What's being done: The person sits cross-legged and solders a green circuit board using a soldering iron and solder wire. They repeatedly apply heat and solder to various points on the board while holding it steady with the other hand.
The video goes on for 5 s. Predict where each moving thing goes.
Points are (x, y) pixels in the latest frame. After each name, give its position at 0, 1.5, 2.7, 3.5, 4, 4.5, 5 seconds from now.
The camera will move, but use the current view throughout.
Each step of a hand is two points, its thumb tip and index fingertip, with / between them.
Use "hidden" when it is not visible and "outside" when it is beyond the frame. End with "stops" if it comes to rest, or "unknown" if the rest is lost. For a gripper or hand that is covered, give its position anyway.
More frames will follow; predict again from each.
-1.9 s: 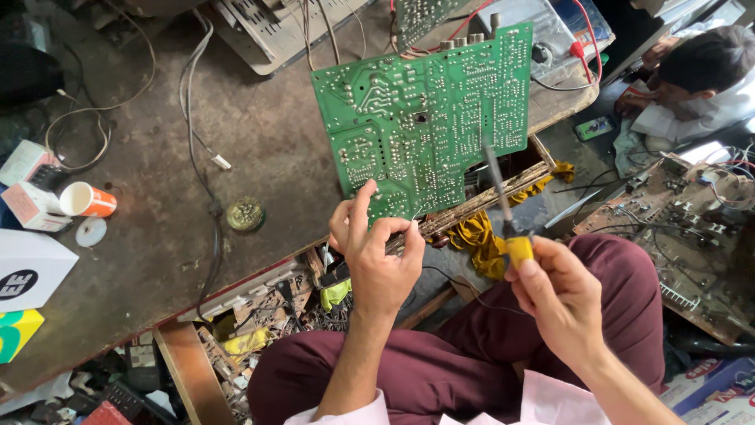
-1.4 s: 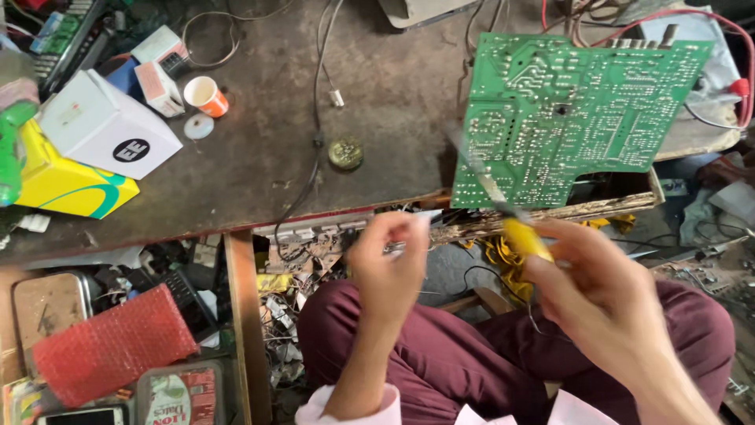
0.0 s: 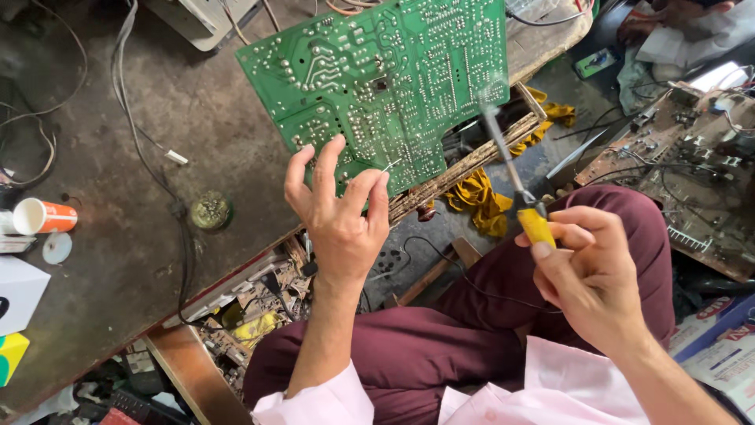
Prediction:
yellow-handled soldering iron: (524, 198) (476, 219) (517, 204) (489, 217) (482, 215) (478, 215) (486, 212)
right hand: (544, 249)/(557, 218) (502, 252)/(508, 227) (537, 242)/(550, 218) (516, 251)/(523, 225) (508, 248)/(514, 224) stops

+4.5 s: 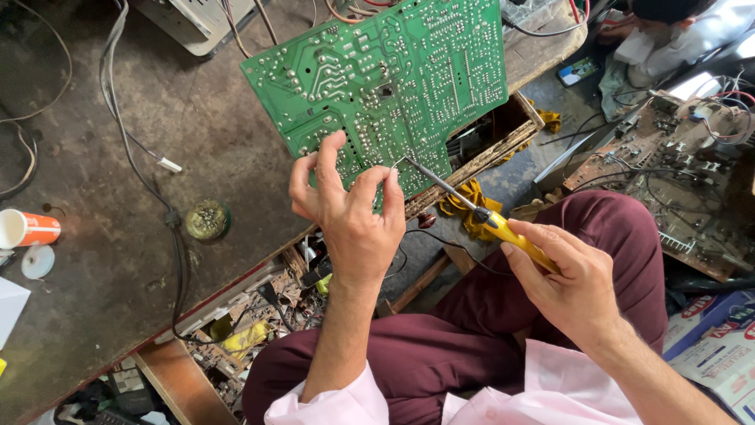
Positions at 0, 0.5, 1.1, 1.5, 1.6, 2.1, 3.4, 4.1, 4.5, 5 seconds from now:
yellow-handled soldering iron: (481, 215) (489, 211) (482, 215) (482, 215) (482, 215) (502, 216) (483, 217) stops
right hand: (510, 248)/(515, 223) (514, 247)/(520, 223) (509, 247)/(515, 223) (509, 249)/(514, 224) (508, 249)/(514, 224) (525, 250)/(533, 227) (510, 251)/(515, 226) stops

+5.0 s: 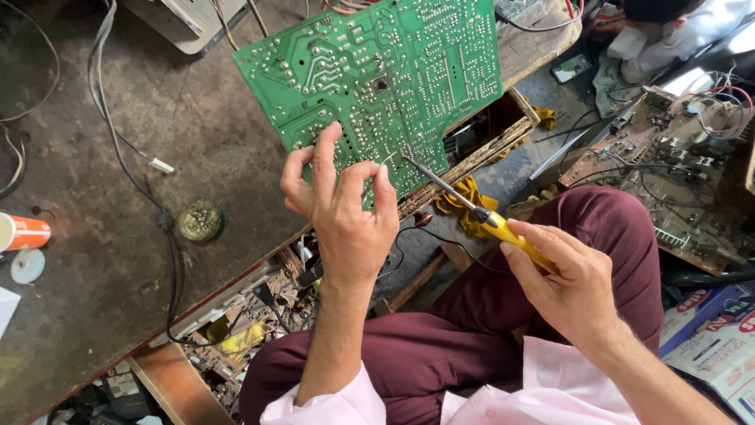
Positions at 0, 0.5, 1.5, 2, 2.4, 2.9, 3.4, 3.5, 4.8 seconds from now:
yellow-handled soldering iron: (481, 215) (506, 204) (486, 209) (481, 209) (480, 208) (480, 209) (491, 209) (489, 210) (481, 210)
right hand: (509, 249)/(514, 223) (524, 239)/(533, 216) (512, 244)/(519, 220) (506, 242)/(512, 218) (505, 241)/(510, 218) (503, 242)/(509, 218) (515, 239)/(522, 218) stops

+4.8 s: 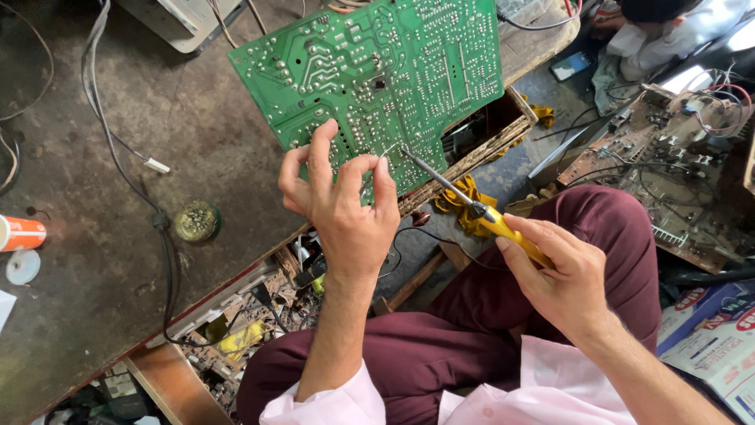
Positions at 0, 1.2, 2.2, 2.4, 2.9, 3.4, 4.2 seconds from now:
yellow-handled soldering iron: (479, 209) (514, 121) (497, 124) (495, 123) (497, 124) (520, 189) (491, 193)
short piece of solder wire: (388, 151) (381, 153) (385, 154) (384, 154) (383, 153) (389, 169) (395, 161)
right hand: (508, 240)/(515, 217) (550, 129)/(562, 100) (533, 129)/(535, 108) (531, 128)/(532, 104) (539, 128)/(537, 101) (551, 219)/(562, 189) (493, 232)/(497, 217)

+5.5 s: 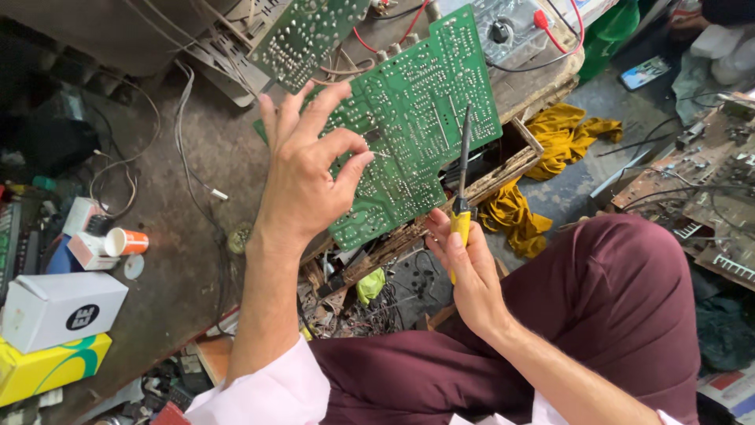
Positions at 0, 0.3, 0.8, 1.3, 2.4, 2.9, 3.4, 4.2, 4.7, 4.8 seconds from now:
large green circuit board: (387, 132) (391, 125) (382, 130) (379, 134) (377, 135) (376, 134) (375, 133) (372, 133) stops
yellow-handled soldering iron: (461, 203) (479, 196) (509, 190) (482, 197) (469, 203) stops
short piece of solder wire: (381, 155) (380, 150) (378, 138) (377, 139) (382, 144) (382, 144) (382, 144) (376, 150) (371, 149) (370, 149)
right hand: (458, 235)/(439, 226) (477, 230)/(472, 218) (530, 223)/(543, 195) (505, 228)/(510, 199) (488, 237)/(494, 213) (484, 238)/(491, 214) (485, 238)/(490, 215) (484, 235)/(492, 210) stops

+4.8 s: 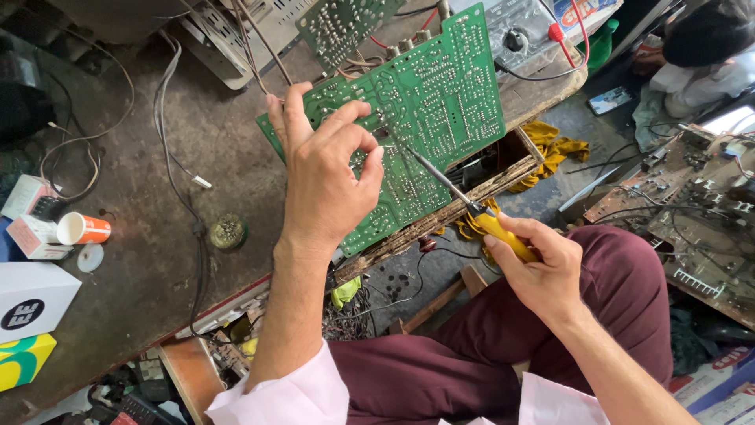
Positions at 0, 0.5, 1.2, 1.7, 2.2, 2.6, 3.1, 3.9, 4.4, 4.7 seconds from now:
yellow-handled soldering iron: (473, 209) (470, 203) (461, 207) (466, 206) (460, 207) (453, 214) (453, 214) (485, 202) (480, 197) (480, 195)
right hand: (489, 238)/(501, 216) (487, 236)/(498, 215) (477, 241)/(485, 220) (482, 238)/(493, 217) (474, 241)/(483, 219) (465, 251)/(473, 227) (466, 249)/(473, 227) (512, 239)/(514, 220) (505, 233)/(506, 211) (506, 232)/(508, 210)

